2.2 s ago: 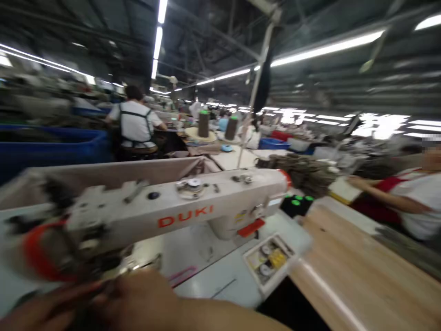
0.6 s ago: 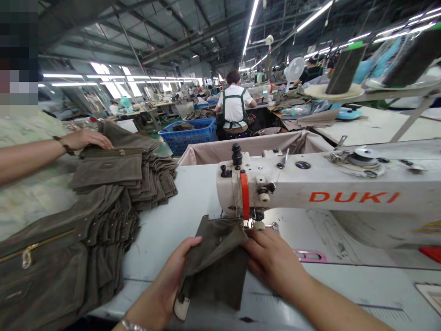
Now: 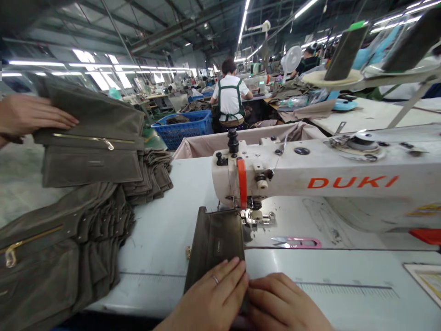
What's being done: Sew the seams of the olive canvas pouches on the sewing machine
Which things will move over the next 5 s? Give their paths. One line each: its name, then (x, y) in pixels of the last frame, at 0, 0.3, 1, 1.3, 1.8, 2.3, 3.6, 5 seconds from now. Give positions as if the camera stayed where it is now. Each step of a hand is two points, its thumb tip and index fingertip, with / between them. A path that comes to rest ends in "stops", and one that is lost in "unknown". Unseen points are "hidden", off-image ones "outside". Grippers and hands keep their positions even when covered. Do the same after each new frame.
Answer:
olive canvas zipper pouch: (216, 250) (217, 246) (219, 243) (219, 233) (218, 218) (215, 202) (204, 209) (204, 221)
left hand: (238, 298)/(251, 277) (232, 294)/(247, 276) (235, 293)/(248, 289) (237, 284)/(247, 284) (234, 253)/(243, 253) (233, 230)/(242, 231) (235, 238)/(234, 226) (238, 246)/(245, 234)
right hand: (250, 312)/(249, 313) (255, 302)/(248, 305) (262, 310)/(251, 306) (257, 297)/(243, 284) (255, 266)/(240, 260) (252, 242)/(239, 236) (252, 234)/(242, 228) (257, 237)/(242, 227)

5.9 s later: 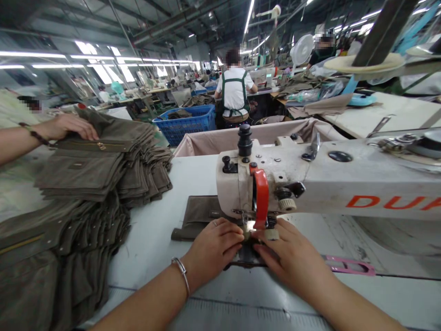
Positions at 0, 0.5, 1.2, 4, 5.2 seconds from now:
olive canvas zipper pouch: hidden hidden hidden (195, 280) outside
left hand: (244, 245)/(248, 241) (245, 235)/(247, 235) (243, 229)/(246, 228) outside/(209, 296) outside/(200, 312)
right hand: (260, 244)/(256, 243) (258, 240)/(253, 240) (259, 235)/(253, 235) unknown

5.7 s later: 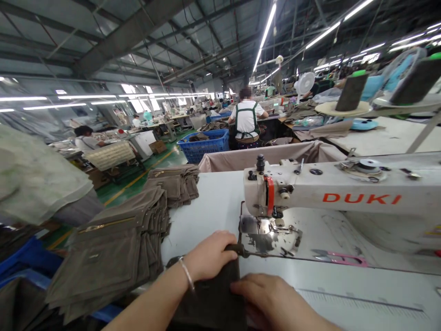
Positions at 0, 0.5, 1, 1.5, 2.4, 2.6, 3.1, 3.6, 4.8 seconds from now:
olive canvas zipper pouch: (214, 292) (225, 232) (226, 231) (227, 230) (226, 232) (226, 231) (231, 232) (233, 230) (234, 225)
left hand: (236, 254)/(237, 254) (255, 221)/(257, 221) unknown
right hand: (244, 289)/(233, 283) (264, 246)/(252, 238) unknown

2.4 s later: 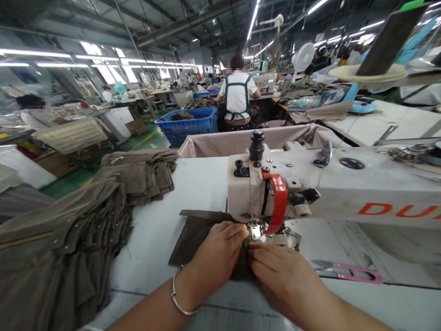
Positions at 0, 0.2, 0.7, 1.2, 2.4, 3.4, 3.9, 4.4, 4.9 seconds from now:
olive canvas zipper pouch: (205, 239) (205, 238) (210, 241) (213, 240) (216, 232) (215, 230) (213, 227) (211, 213) (210, 207)
left hand: (243, 244)/(255, 237) (243, 243)/(254, 238) (248, 286)/(256, 252) (233, 249)/(246, 239) (246, 260)/(254, 259) (248, 264)/(257, 266) (251, 263)/(255, 265) (249, 242)/(252, 244) (245, 228)/(250, 228)
right hand: (256, 268)/(248, 273) (259, 270)/(250, 273) (302, 268)/(270, 260) (268, 283)/(250, 275) (271, 277)/(257, 273) (272, 277)/(252, 270) (271, 277)/(251, 269) (266, 259)/(253, 245) (263, 255)/(252, 238)

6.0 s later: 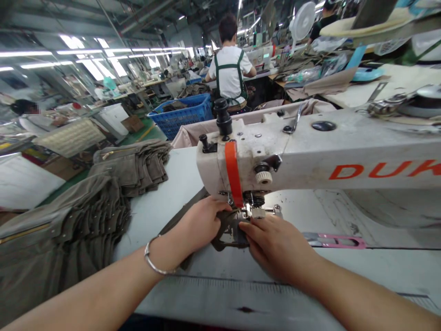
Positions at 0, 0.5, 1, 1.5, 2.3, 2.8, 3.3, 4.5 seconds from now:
olive canvas zipper pouch: (193, 221) (204, 251) (216, 262) (202, 246) (215, 250) (215, 250) (215, 226) (215, 208)
left hand: (215, 221)/(234, 217) (229, 224)/(243, 227) (223, 222)/(224, 225) (195, 227)/(206, 246) (230, 315)/(246, 306) (238, 319)/(245, 314) (235, 281)/(245, 277) (233, 244)/(244, 245)
right hand: (250, 237)/(239, 226) (253, 240)/(239, 225) (253, 238)/(242, 229) (246, 239)/(235, 227) outside/(247, 329) (261, 329)/(245, 318) unknown

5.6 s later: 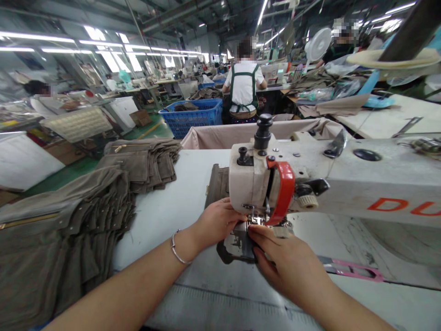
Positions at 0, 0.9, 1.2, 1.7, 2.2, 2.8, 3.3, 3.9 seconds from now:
olive canvas zipper pouch: (220, 191) (210, 247) (210, 228) (209, 211) (213, 199) (211, 209) stops
left hand: (240, 218)/(249, 222) (248, 289)/(260, 273) (245, 265)/(256, 254) (247, 242)/(253, 233) (240, 228)/(247, 222) (248, 232)/(251, 230) (249, 236)/(252, 236) (250, 228)/(252, 233)
right hand: (260, 249)/(250, 235) (271, 259)/(252, 252) (269, 252)/(252, 241) (269, 247)/(252, 230) (271, 233)/(276, 242) (264, 244)/(253, 235) stops

